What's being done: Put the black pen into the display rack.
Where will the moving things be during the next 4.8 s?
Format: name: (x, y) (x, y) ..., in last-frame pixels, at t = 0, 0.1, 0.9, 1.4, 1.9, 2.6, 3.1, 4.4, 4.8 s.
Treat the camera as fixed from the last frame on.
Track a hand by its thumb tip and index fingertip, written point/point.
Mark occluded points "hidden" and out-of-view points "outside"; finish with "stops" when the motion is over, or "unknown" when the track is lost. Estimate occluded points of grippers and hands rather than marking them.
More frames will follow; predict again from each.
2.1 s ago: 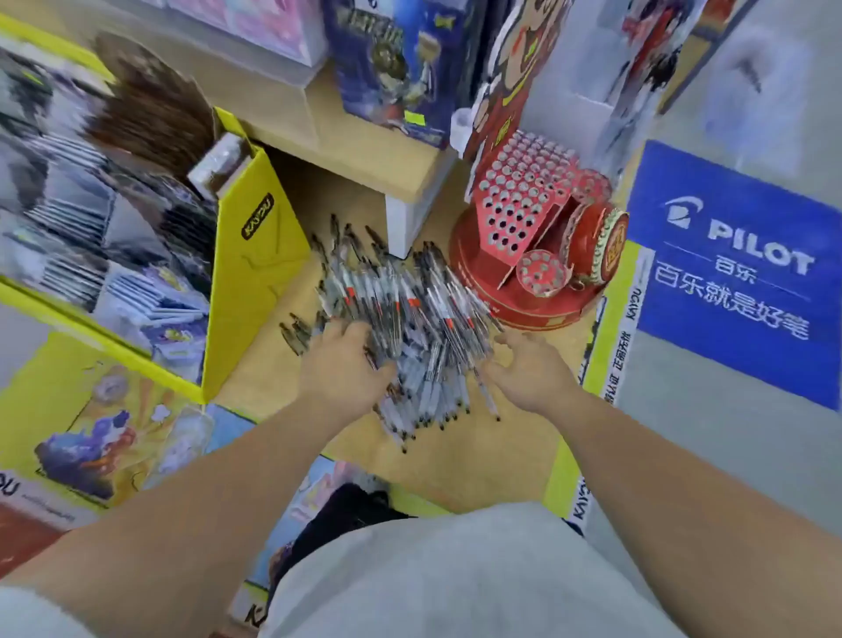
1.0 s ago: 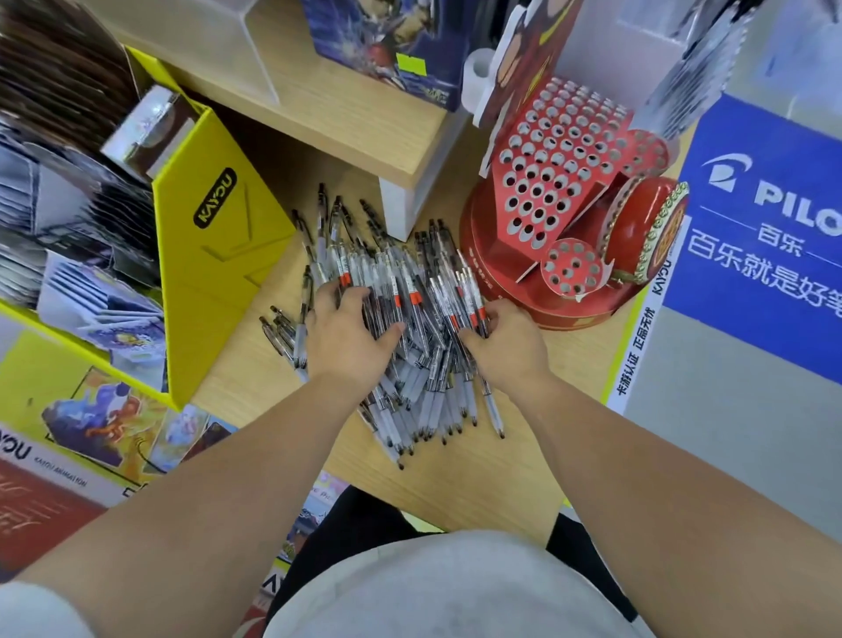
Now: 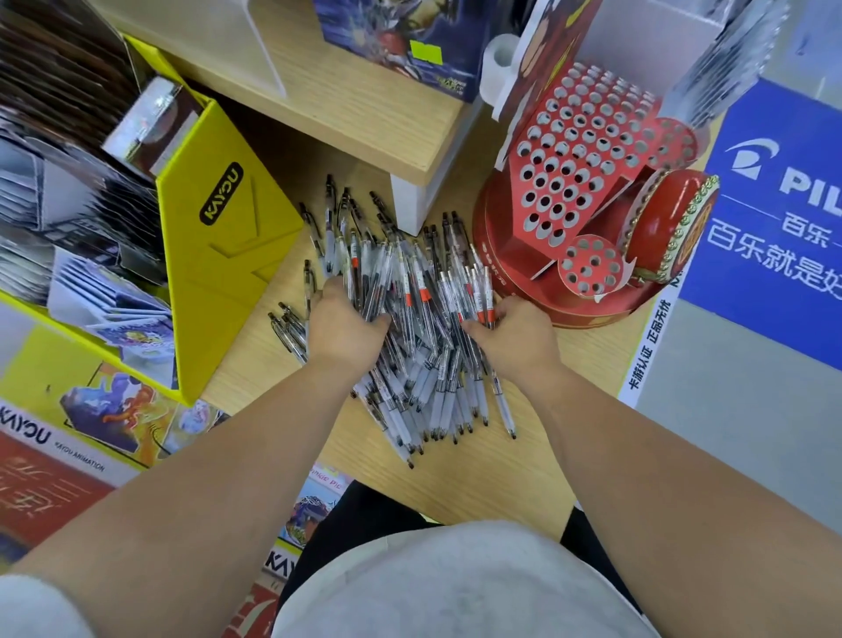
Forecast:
clear pens with orange bands: (485, 310) (486, 312) (484, 311) (545, 356) (554, 343) (577, 344) stops
small bunch of orange-banded pens: (354, 270) (355, 270) (342, 299) (349, 348) (396, 368) (570, 399) (540, 364) (579, 358) (579, 358)
left hand: (386, 311)/(333, 274) (379, 313)/(332, 275) (354, 351)/(348, 335) (360, 371)/(341, 348) (404, 395)/(386, 360) (577, 449)/(568, 413) (521, 394)/(514, 336) (427, 345)/(400, 308) (440, 341)/(411, 304)
right hand: (465, 317)/(495, 327) (471, 320)/(494, 329) (485, 336)/(498, 348) (555, 380)/(567, 385) (568, 359)/(588, 342) (544, 373)/(555, 394) (566, 386)/(556, 367) (456, 306)/(483, 301) (454, 308)/(471, 307)

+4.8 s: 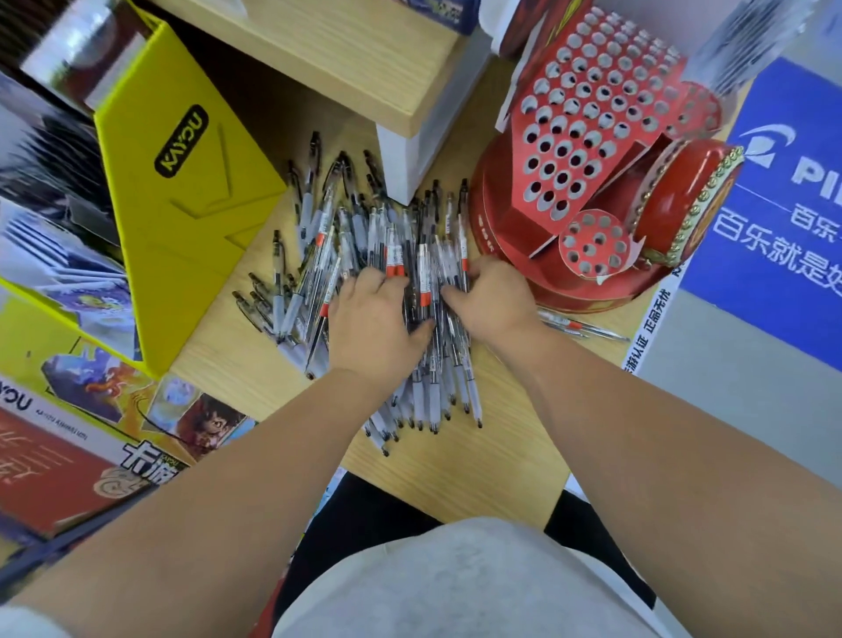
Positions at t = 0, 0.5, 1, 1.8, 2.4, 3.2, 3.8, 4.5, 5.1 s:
bunch of clear black-ink pens: (454, 267) (448, 285) (457, 280) (431, 298) (537, 361) (529, 349) (540, 356) (567, 346) (537, 350)
left hand: (428, 320)/(399, 279) (419, 300)/(398, 273) (420, 310)/(406, 301) (419, 318)/(420, 332) (509, 391)/(516, 376) (476, 375)/(466, 341) (491, 385)/(492, 368) (536, 359)/(521, 354) (476, 365)/(463, 321)
right hand: (445, 286)/(464, 285) (441, 307)/(463, 317) (445, 294)/(454, 306) (414, 294)/(447, 321) (527, 373)/(530, 367) (533, 370)/(554, 338) (555, 387)/(572, 338) (583, 344)/(585, 337) (532, 377)/(560, 349)

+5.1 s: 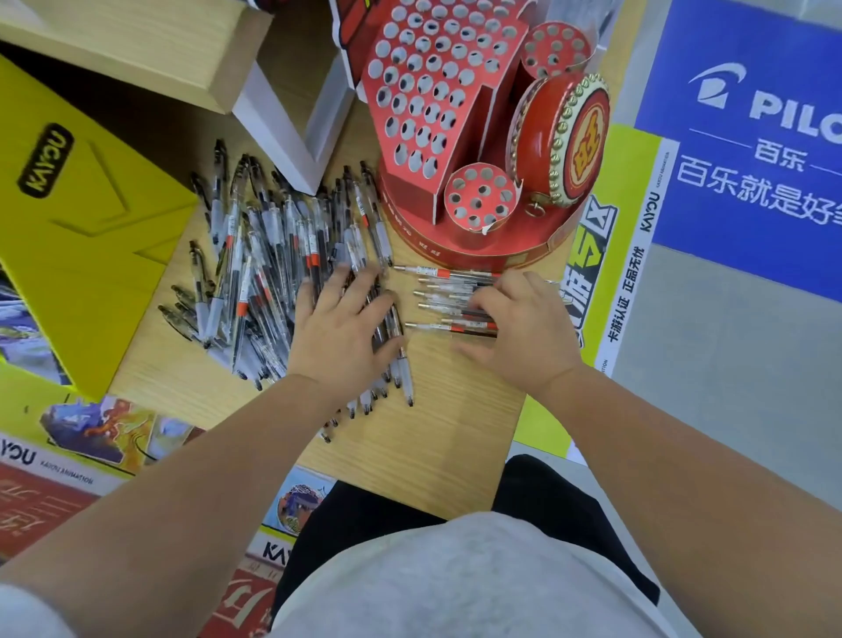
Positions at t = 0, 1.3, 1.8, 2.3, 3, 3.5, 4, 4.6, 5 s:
handful of orange-banded pens: hidden hidden hidden (230, 241) (245, 261) (254, 279) (245, 267) (243, 271) (222, 265)
handful of clear gel pens: hidden hidden hidden (333, 249) (299, 227) (306, 235) (303, 234) (286, 237) (313, 261)
left hand: (401, 339)/(385, 298) (359, 352)/(358, 307) (231, 275)/(210, 235) (210, 266)/(204, 241) (218, 276)/(213, 270) (229, 269)/(219, 274) (202, 287)/(208, 268) (223, 296)/(214, 294) (218, 290)/(196, 299)
right hand: (456, 341)/(481, 310) (364, 368)/(356, 348) (337, 270)/(357, 273) (333, 269)/(350, 289) (277, 246)/(304, 257) (283, 256)/(332, 220) (297, 263)/(307, 263) (285, 259)/(305, 265) (326, 289)/(345, 301)

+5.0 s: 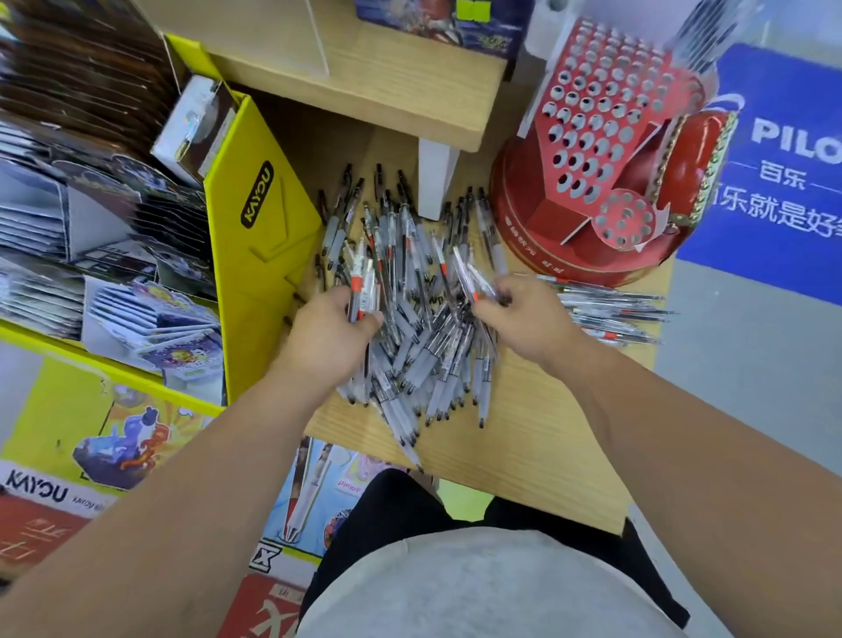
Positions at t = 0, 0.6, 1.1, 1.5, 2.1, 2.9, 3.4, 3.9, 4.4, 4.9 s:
handful of orange-banded pens: (363, 287) (509, 351) (537, 371) (551, 375) (552, 375) (567, 359) (606, 342) (606, 342) hidden hidden
handful of clear gel pens: (470, 280) (576, 353) (591, 316) (606, 321) (606, 321) (606, 321) (606, 321) (606, 321) hidden hidden
bunch of orange-banded gel pens: hidden hidden hidden hidden hidden hidden hidden hidden (418, 224) (419, 241)
left hand: (377, 310)/(364, 319) (537, 370)/(533, 375) (576, 376)/(568, 384) (570, 360)/(572, 375) (573, 383)/(576, 407) (559, 365)/(560, 375) (379, 282)/(377, 290) (387, 288)/(365, 300) (383, 296)/(369, 294) (388, 294)/(368, 304)
right hand: (476, 306)/(506, 317) (590, 367)/(601, 362) (615, 327)/(613, 318) (616, 378)/(629, 354) (628, 354)/(632, 361) (609, 361)/(623, 370) (480, 301)/(485, 302) (438, 278)/(450, 289) (407, 244)/(424, 254) (417, 265)/(436, 273)

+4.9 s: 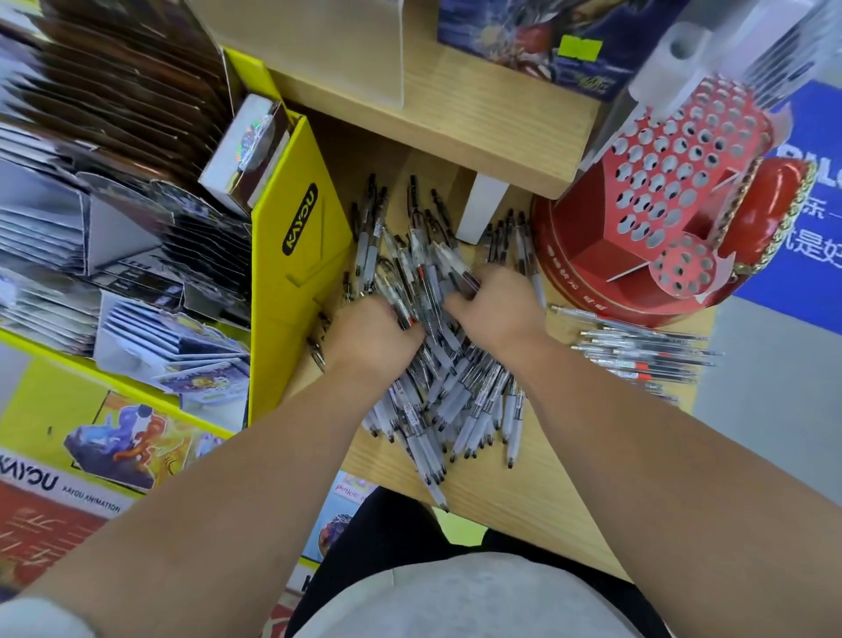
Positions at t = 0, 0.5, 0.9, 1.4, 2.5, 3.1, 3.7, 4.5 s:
few clear gel pens: (396, 300) (401, 288) (381, 275) (395, 281) (473, 337) (494, 409) (522, 381) (545, 375)
bunch of orange-banded gel pens: (455, 268) (483, 275) (443, 255) (446, 268) (626, 388) (613, 436) (641, 374) (653, 377)
left hand: (419, 322)/(398, 332) (419, 319)/(399, 334) (388, 300)/(399, 312) (414, 298)/(407, 305) (522, 388)/(521, 391) (566, 471)/(572, 484) (611, 438)/(619, 441) (615, 398)/(616, 416)
right hand: (451, 293)/(471, 302) (483, 309)/(493, 314) (431, 291)/(452, 298) (438, 297)/(459, 315) (607, 417)/(618, 417) (625, 449)/(627, 449) (652, 393)/(657, 384) (646, 411)/(662, 390)

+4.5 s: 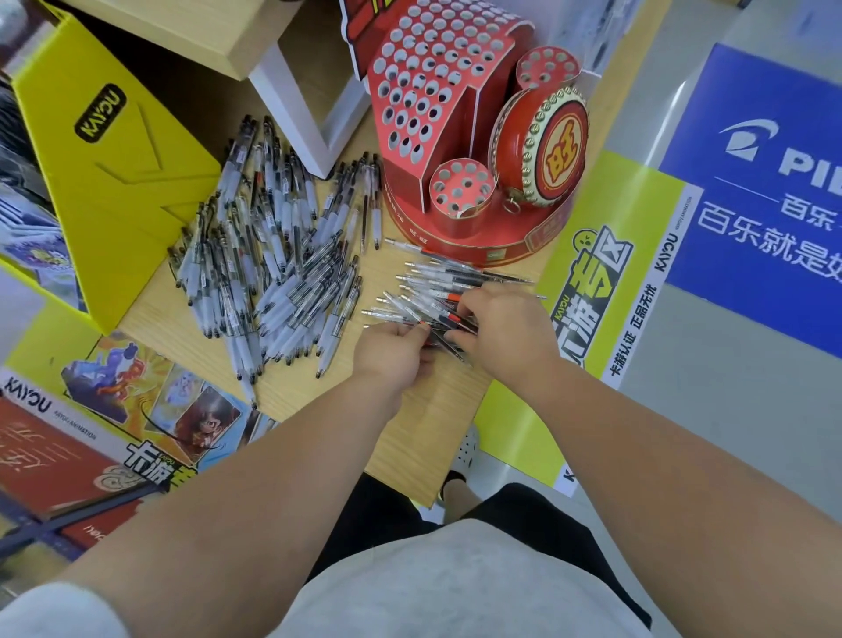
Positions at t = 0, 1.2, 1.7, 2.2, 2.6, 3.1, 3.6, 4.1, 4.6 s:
few clear gel pens: (424, 326) (411, 348) (422, 345) (434, 359) stops
clear pen with orange band: hidden hidden hidden hidden hidden (254, 169) (251, 184) (221, 217) (254, 225)
pair of clear gel pens: hidden hidden hidden hidden (356, 218) (340, 222) (353, 215) (338, 211) (370, 194)
left hand: (422, 324)/(421, 340) (399, 329)/(395, 344) (390, 329)/(383, 344) (266, 231)/(261, 243) (249, 206)/(243, 195) (257, 188)/(249, 190) (238, 206)/(244, 189) (219, 250)/(220, 237) (242, 258)/(251, 243)
right hand: (446, 337)/(467, 320) (429, 367)/(445, 337) (433, 358)/(444, 338) (366, 246)/(377, 247) (372, 231)/(370, 236) (342, 250)/(353, 265) (342, 237)/(361, 251) (336, 237)/(350, 247) (364, 230)/(376, 238)

